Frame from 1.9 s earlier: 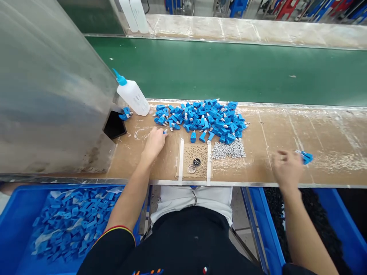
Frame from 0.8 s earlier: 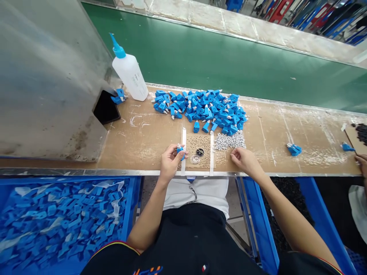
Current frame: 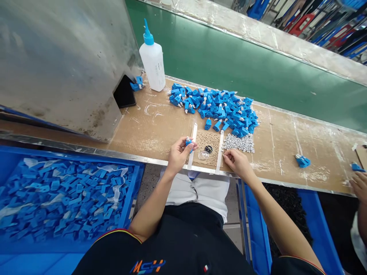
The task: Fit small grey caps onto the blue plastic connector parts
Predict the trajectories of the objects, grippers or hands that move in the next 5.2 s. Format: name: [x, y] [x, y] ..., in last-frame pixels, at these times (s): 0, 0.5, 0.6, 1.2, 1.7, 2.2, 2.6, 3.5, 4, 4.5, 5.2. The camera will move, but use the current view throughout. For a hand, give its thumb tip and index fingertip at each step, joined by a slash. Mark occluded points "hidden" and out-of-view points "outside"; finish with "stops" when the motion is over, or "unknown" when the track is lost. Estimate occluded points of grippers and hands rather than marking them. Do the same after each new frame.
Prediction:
blue plastic connector: [189, 143] [190, 145] [191, 146] [190, 145] [190, 145] [191, 144] [198, 155] [204, 166] [213, 171] [243, 148] hidden
left hand: [194, 143]/[192, 141] [193, 143]/[192, 142] [193, 143]/[192, 142] [193, 143]/[193, 143] [193, 143]/[193, 142] [194, 144]/[193, 142] [199, 155]/[197, 149] [208, 171]/[205, 166] [218, 176]/[215, 162] [226, 138]/[221, 132] [201, 122]/[194, 121]
right hand: [224, 155]/[225, 159] [212, 155]/[213, 158] [211, 155]/[212, 158] [209, 154]/[210, 157] [213, 154]/[214, 158] [217, 151]/[218, 154] [216, 155]/[217, 160] [210, 167]/[208, 172] [211, 174]/[212, 172] [244, 150]/[245, 151] [227, 154]/[225, 155]

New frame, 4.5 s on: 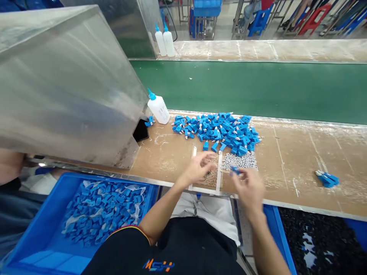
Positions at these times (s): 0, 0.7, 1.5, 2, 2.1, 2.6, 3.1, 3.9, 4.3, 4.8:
blue plastic connector: hidden [190, 150] [186, 168] stops
left hand: [215, 162]/[213, 155] [195, 149]/[191, 147] [186, 167]/[187, 164] [186, 167]/[187, 164] stops
right hand: [236, 172]/[238, 172] [225, 175]/[224, 175] [219, 171]/[220, 175] [223, 170]/[222, 174] [223, 171]/[223, 174] [222, 173]/[223, 176] [214, 175]/[214, 178] [209, 174]/[210, 178] [221, 174]/[221, 177] [219, 171]/[219, 174]

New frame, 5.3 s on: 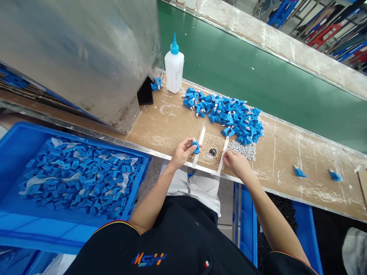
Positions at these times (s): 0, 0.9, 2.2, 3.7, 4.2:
blue plastic connector: [196, 147] [209, 160] [208, 161] [301, 181] [301, 181]
left hand: [197, 146]/[196, 143] [217, 164]/[212, 157] [222, 166]/[222, 157] [200, 149]/[196, 147] [201, 149]/[197, 147]
right hand: [225, 157]/[224, 160] [224, 163]/[223, 168] [218, 167]/[218, 164] [234, 156]/[236, 159] [241, 159]/[240, 161]

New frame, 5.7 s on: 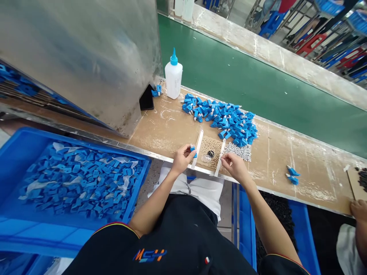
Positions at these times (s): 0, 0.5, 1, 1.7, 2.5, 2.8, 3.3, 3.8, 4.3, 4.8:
blue plastic connector: [193, 151] [193, 151] [193, 151] [193, 152] [206, 166] [209, 167] [212, 166] [226, 159] [294, 171] [295, 173]
left hand: [197, 151]/[195, 150] [196, 151]/[195, 150] [196, 152]/[195, 150] [196, 153]/[194, 150] [211, 170]/[205, 164] [216, 172]/[211, 167] [215, 171]/[215, 165] [236, 163]/[236, 157] [224, 135]/[222, 137] [201, 146]/[193, 145]
right hand: [220, 159]/[221, 162] [208, 155]/[209, 160] [212, 164]/[211, 168] [209, 164]/[208, 169] [213, 166]/[212, 169] [217, 168]/[216, 172] [216, 170]/[216, 169] [231, 165]/[231, 164] [292, 166]/[290, 166] [246, 161]/[243, 161]

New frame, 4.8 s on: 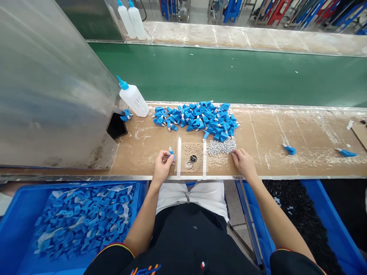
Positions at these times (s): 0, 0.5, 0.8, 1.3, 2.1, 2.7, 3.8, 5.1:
blue plastic connector: [171, 153] [168, 160] [168, 161] [164, 161] [162, 163] [162, 164] [172, 169] [180, 163]
left hand: [176, 155]/[170, 157] [172, 161]/[167, 163] [171, 161]/[167, 163] [165, 161]/[165, 163] [159, 162]/[165, 164] [160, 163]/[164, 164] [173, 171]/[174, 166] [180, 162]/[184, 153]
right hand: [232, 154]/[230, 155] [222, 161]/[223, 163] [206, 165]/[207, 169] [205, 165]/[208, 168] [192, 162]/[193, 165] [186, 151]/[186, 153] [176, 167]/[178, 170] [180, 164]/[180, 165]

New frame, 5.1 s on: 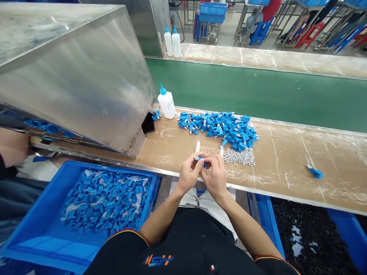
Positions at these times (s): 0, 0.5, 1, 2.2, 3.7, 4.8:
blue plastic connector: [202, 160] [264, 159] [311, 173] [311, 173] hidden hidden
blue plastic connector: hidden hidden [200, 135] [191, 163] stops
left hand: [203, 159]/[205, 153] [215, 137]/[212, 135] [199, 138]/[202, 134] [193, 162]/[195, 157] stops
right hand: [201, 162]/[201, 163] [260, 160]/[261, 161] [261, 167]/[259, 168] [222, 167]/[222, 171] [204, 165]/[207, 169] [205, 151]/[205, 155]

